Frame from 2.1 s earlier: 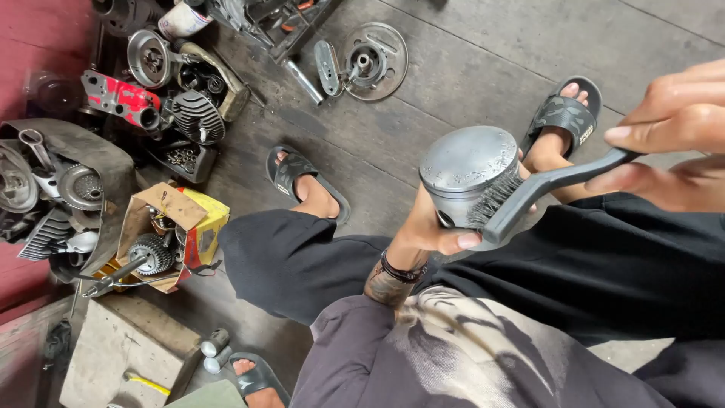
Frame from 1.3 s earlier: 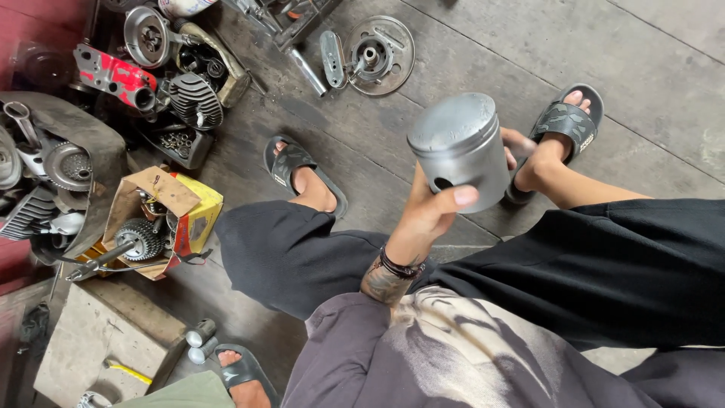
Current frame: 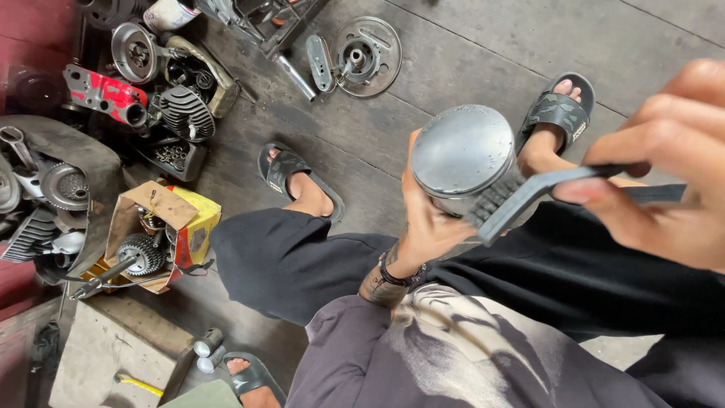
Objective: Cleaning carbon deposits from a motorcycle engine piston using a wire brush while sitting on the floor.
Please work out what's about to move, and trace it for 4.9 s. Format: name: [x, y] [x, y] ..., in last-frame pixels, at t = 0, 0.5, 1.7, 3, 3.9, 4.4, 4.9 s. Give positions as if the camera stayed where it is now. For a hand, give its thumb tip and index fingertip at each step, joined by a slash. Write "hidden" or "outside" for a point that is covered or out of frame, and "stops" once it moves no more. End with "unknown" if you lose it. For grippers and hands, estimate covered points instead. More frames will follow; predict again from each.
silver engine piston: [464, 164] [471, 143] [461, 121] [463, 140] [460, 138] [459, 150] [434, 163]
black-handled wire brush: [566, 176] [547, 168] [538, 143] [556, 126] [557, 115] [556, 137] [645, 76]
left hand: [502, 226]/[448, 129] [522, 176]/[455, 114] [508, 161]/[422, 91] [491, 189]/[457, 107] [488, 193]/[460, 115] [453, 210]/[460, 125] [406, 209]/[481, 132]
right hand: [554, 166]/[597, 162] [544, 160]/[581, 159] [531, 127]/[571, 133] [544, 126]/[589, 119] [539, 130]/[580, 112] [533, 145]/[584, 134] [674, 76]/[652, 37]

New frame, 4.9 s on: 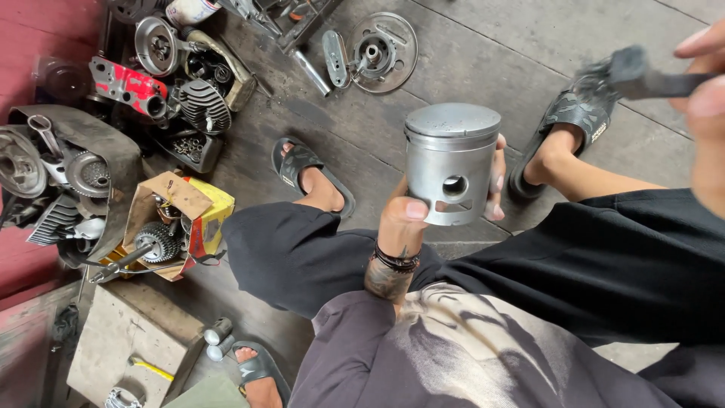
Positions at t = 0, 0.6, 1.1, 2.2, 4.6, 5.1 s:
silver engine piston: [451, 164] [451, 181] [448, 178] [451, 176] [332, 200] [303, 214]
black-handled wire brush: [674, 85] [543, 163] [539, 184] [528, 179] hidden hidden
left hand: [421, 209]/[500, 136] [408, 218]/[481, 137] [400, 212]/[468, 128] [432, 227]/[446, 152] [247, 179]/[362, 161] [224, 205]/[329, 168]
right hand: [706, 86]/[683, 46] [573, 149]/[552, 157] [574, 203]/[538, 185] [571, 179]/[533, 171] unknown

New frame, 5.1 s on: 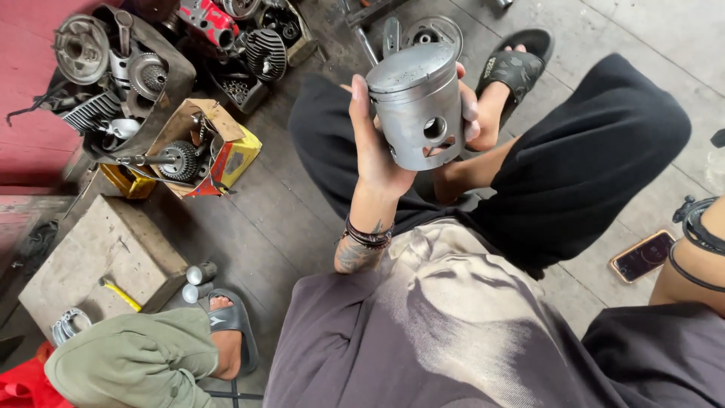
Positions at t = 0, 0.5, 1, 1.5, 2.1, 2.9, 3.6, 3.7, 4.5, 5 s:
silver engine piston: [418, 108] [429, 124] [437, 128] [466, 117] [473, 107] [477, 108] [483, 113] [484, 111] [491, 119] [463, 119]
black-handled wire brush: hidden [684, 128] [626, 61] [538, 105] [550, 111] [552, 111] [530, 148] [558, 123] [572, 131] [527, 125]
left hand: [354, 77]/[461, 68] [376, 93]/[469, 94] [398, 90]/[476, 85] [420, 86]/[474, 65] [443, 81]/[473, 49] [444, 80]/[474, 58] [449, 85]/[485, 69] [451, 84]/[485, 66] [464, 92]/[491, 69] [459, 117]/[470, 99]

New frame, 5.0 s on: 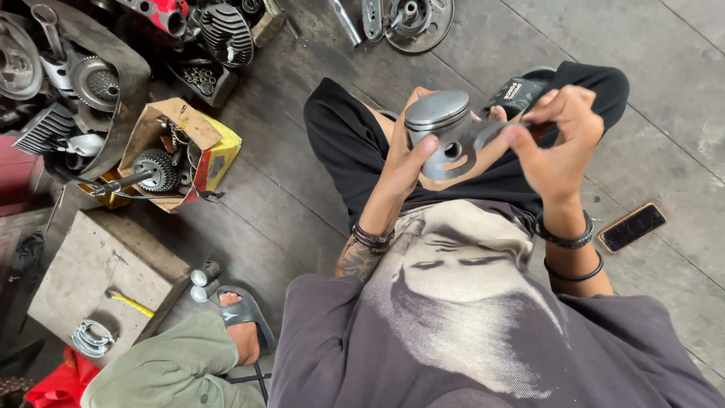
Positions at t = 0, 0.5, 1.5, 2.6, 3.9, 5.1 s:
silver engine piston: [442, 134] [450, 133] [447, 126] [452, 108] [459, 111] [482, 127]
black-handled wire brush: [515, 124] [524, 127] [516, 128] [522, 118] [536, 104] [542, 143]
left hand: [437, 138]/[448, 104] [440, 125]/[456, 82] [440, 109]/[460, 66] [427, 99]/[426, 48] [442, 105]/[432, 50] [461, 113]/[489, 68]
right hand: [501, 130]/[533, 129] [504, 130]/[542, 133] [502, 126]/[537, 129] [496, 121]/[537, 125] [499, 115]/[539, 115] [552, 148]/[546, 130]

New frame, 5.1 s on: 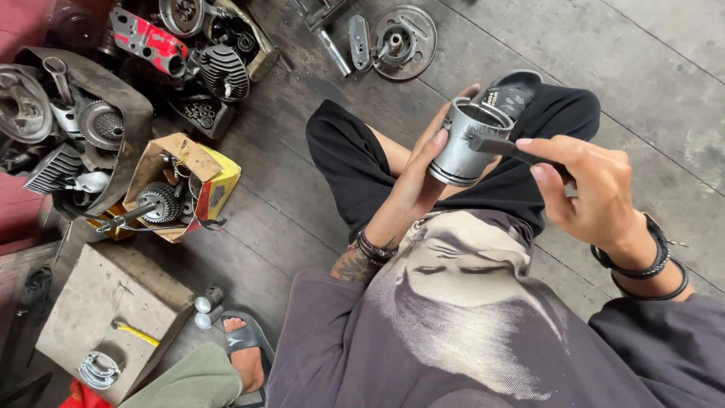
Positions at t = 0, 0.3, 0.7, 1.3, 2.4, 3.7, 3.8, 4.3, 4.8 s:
silver engine piston: [469, 143] [464, 141] [465, 148] [457, 147] [449, 141] [447, 145] [447, 142] stops
black-handled wire brush: [527, 156] [507, 179] [520, 176] [524, 162] [547, 140] [523, 164] [537, 150] [538, 134] [517, 161]
left hand: [448, 131]/[474, 88] [442, 130]/[467, 92] [439, 131]/[478, 104] [449, 152]/[467, 102] [467, 165]/[454, 100] [408, 126]/[447, 102] [404, 127]/[446, 106] [407, 131]/[445, 110] [415, 130]/[438, 100]
right hand: [536, 161]/[529, 144] [541, 178]/[516, 168] [541, 178]/[524, 175] [542, 168]/[529, 159] [515, 147]/[525, 153] [501, 159]/[512, 164] [509, 155]/[518, 161] [498, 154]/[508, 161] [494, 158]/[502, 164]

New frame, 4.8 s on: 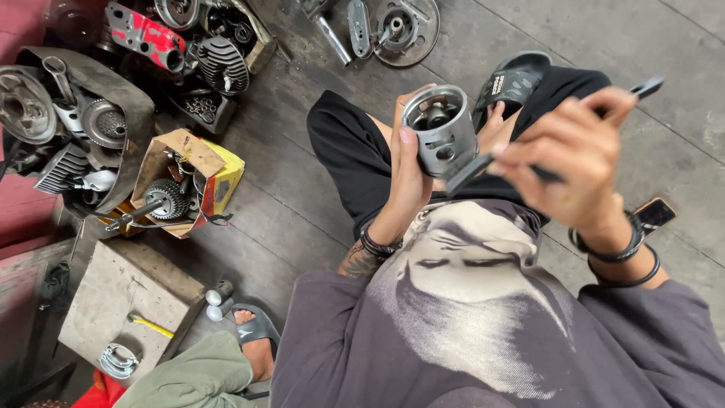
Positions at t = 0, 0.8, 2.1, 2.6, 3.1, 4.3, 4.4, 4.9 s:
silver engine piston: [441, 131] [443, 144] [444, 123] [440, 113] [447, 133] [456, 120] stops
black-handled wire brush: [515, 151] [536, 123] [523, 136] [513, 132] [519, 98] [512, 103] [520, 98] [512, 104]
left hand: [408, 125]/[431, 90] [401, 122]/[448, 104] [414, 113]/[432, 79] [422, 114]/[421, 72] [422, 108]/[452, 88] [442, 111]/[456, 82] [441, 110]/[452, 81] [444, 106]/[452, 77]
right hand: [491, 149]/[499, 155] [511, 126]/[523, 132] [496, 132]/[505, 144] [489, 135]/[497, 142] [499, 116]/[504, 116] [509, 121]/[515, 118] [518, 112]/[525, 110] [512, 114]/[520, 114]

